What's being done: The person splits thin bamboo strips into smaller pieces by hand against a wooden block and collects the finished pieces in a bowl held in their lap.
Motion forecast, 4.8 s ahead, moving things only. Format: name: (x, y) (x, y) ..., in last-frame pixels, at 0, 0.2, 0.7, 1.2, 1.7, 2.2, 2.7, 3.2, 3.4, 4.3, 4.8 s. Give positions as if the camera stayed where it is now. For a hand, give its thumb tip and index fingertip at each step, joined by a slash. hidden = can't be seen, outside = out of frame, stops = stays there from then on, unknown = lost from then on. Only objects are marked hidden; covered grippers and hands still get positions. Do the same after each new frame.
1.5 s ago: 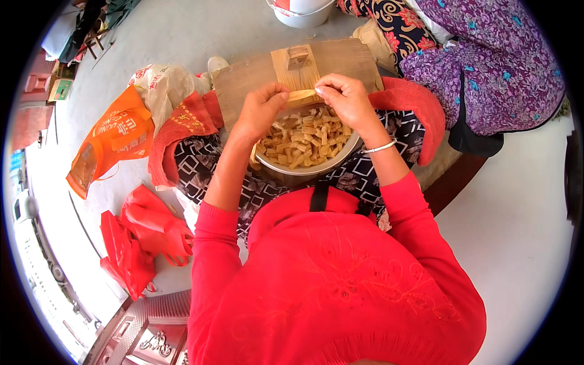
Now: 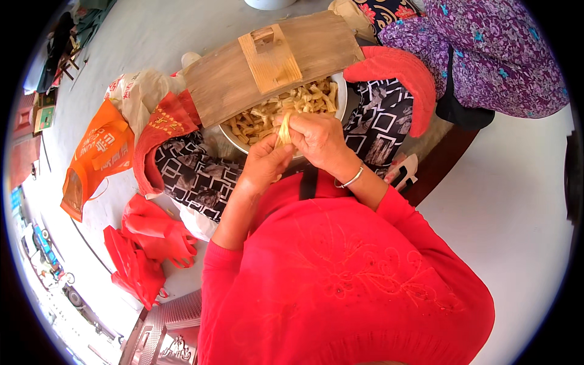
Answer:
pale yellow strip: (285, 130) (287, 141) (297, 111) (292, 105) (284, 109) (286, 103) (273, 73) (284, 103) (284, 138) (293, 102) (302, 124)
left hand: (290, 144)/(292, 142) (281, 147)/(281, 140) (295, 120)/(290, 106) (277, 112)/(284, 115) (270, 116)/(267, 113) (273, 102)/(277, 107) (257, 73)/(257, 74) (279, 103)/(280, 113) (276, 99)/(282, 112) (297, 120)/(302, 120) (291, 130)/(295, 112)
right hand: (290, 128)/(287, 123) (284, 140)/(283, 144) (295, 118)/(292, 116) (300, 102)/(298, 100) (295, 110)/(288, 99) (298, 95)/(296, 97) (291, 65)/(289, 65) (284, 96)/(295, 99) (281, 131)/(275, 139) (296, 103)/(297, 98) (299, 121)/(289, 125)

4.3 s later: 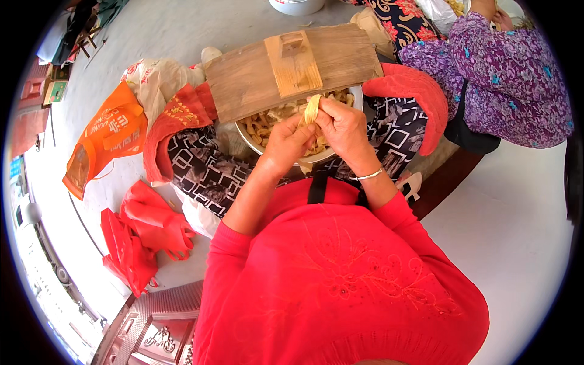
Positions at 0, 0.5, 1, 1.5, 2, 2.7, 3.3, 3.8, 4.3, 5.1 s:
pale yellow strip: (311, 109) (317, 131) (319, 110) (307, 118) (296, 75) (298, 124) (300, 122) (307, 141) (306, 120) (306, 104)
left hand: (314, 127)/(317, 127) (307, 136)/(312, 119) (303, 124)/(307, 130) (301, 125)/(298, 123) (279, 75)/(280, 79) (293, 118)/(291, 125) (305, 139)/(308, 134) (295, 144)/(303, 129) (299, 121)/(305, 130) (296, 109)/(295, 112)
right hand: (314, 111)/(315, 105) (314, 128)/(305, 131) (323, 115)/(322, 109) (312, 118)/(307, 112) (313, 72)/(310, 70) (301, 119)/(313, 123) (302, 126)/(296, 115) (304, 139)/(296, 150) (312, 118)/(312, 118) (315, 100)/(313, 98)

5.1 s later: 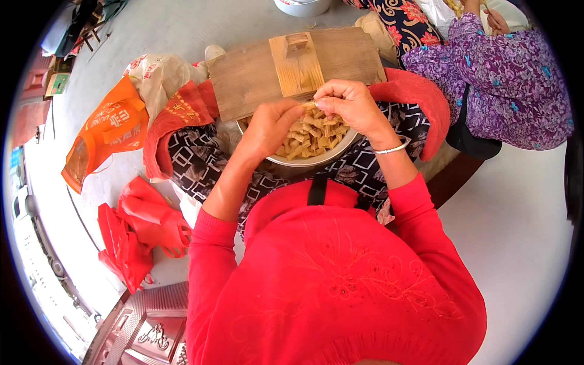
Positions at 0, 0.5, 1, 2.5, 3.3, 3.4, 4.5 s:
pale yellow strip: (308, 106) (301, 86) (277, 79) (310, 142) stops
left hand: (298, 110)/(297, 113) (284, 81)/(286, 84) (270, 77)/(267, 79) (300, 148)/(303, 139) (300, 137)/(303, 143) (298, 140)/(302, 146) (309, 153)/(302, 159)
right hand: (318, 102)/(315, 100) (324, 84)/(320, 81) (322, 87)/(321, 79) (307, 145)/(304, 149) (314, 140)/(312, 138) (313, 143)/(312, 140) (323, 135)/(317, 127)

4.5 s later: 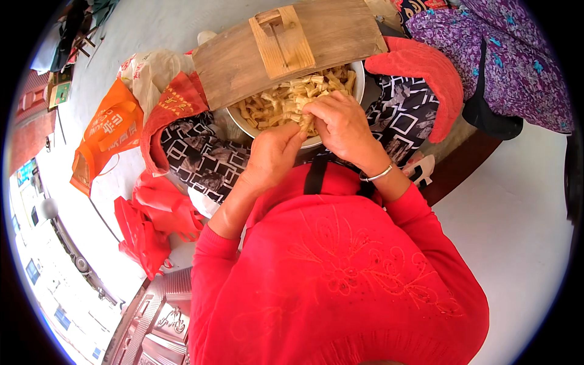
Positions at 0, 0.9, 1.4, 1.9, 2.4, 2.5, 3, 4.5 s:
pale yellow strip: (306, 122) (261, 118) (263, 103) (264, 117) (265, 124) (257, 124) (285, 138) (288, 114)
left hand: (303, 135)/(297, 142) (254, 109)/(267, 112) (270, 112)/(278, 113) (257, 114)/(267, 113) (259, 120)/(268, 123) (261, 119)/(272, 124) (279, 128)/(276, 125) (284, 117)/(283, 109)
right hand: (318, 115)/(310, 106) (291, 133)/(279, 113) (270, 143)/(267, 143) (290, 118)/(283, 106) (295, 117)/(288, 117) (291, 127)/(285, 127) (286, 138)/(282, 133) (292, 114)/(286, 112)

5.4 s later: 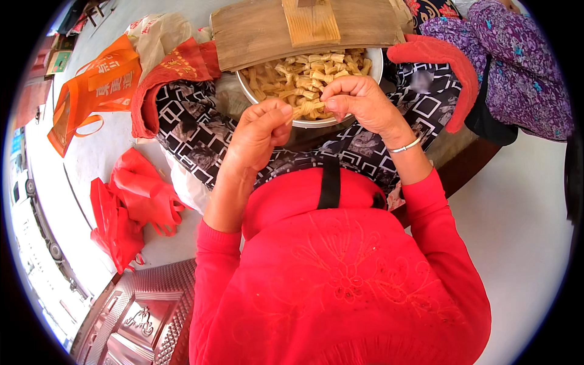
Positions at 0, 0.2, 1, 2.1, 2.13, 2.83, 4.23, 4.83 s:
pale yellow strip: (308, 109) (306, 105) (321, 153) (312, 21) (312, 20) (279, 43) hidden hidden
left hand: (287, 107)/(287, 121) (283, 110)/(282, 108) (305, 162)/(298, 158) (294, 22)/(295, 23) (294, 19)/(295, 20) (265, 30)/(282, 36) (279, 137)/(277, 125) (256, 142)/(260, 134)
right hand: (326, 102)/(321, 101) (327, 96)/(322, 99) (340, 150)/(343, 147) (331, 22)/(323, 19) (330, 20)/(323, 16) (338, 48)/(339, 43) (301, 89)/(307, 61) (322, 105)/(317, 102)

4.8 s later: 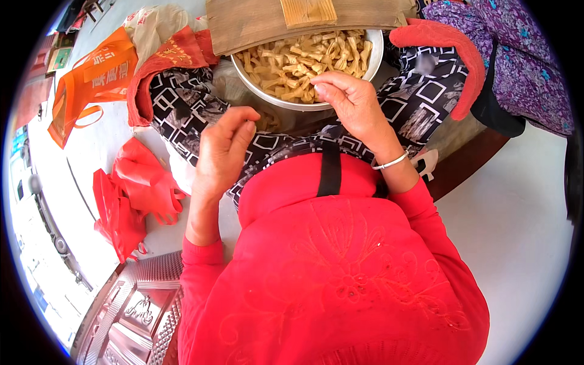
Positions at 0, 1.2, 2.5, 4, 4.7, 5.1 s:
pale yellow strip: hidden (334, 84) (360, 43) (321, 57) (308, 10) (287, 19)
left hand: (251, 125)/(255, 117) (316, 80)/(312, 82) (359, 58)/(366, 52) (296, 66)/(293, 61) (288, 10)/(291, 12) (277, 19)/(272, 19)
right hand: (320, 87)/(315, 84) (348, 88)/(343, 83) (354, 33)/(344, 21) (345, 38)/(345, 24) (331, 4)/(328, 9) (338, 13)/(336, 11)

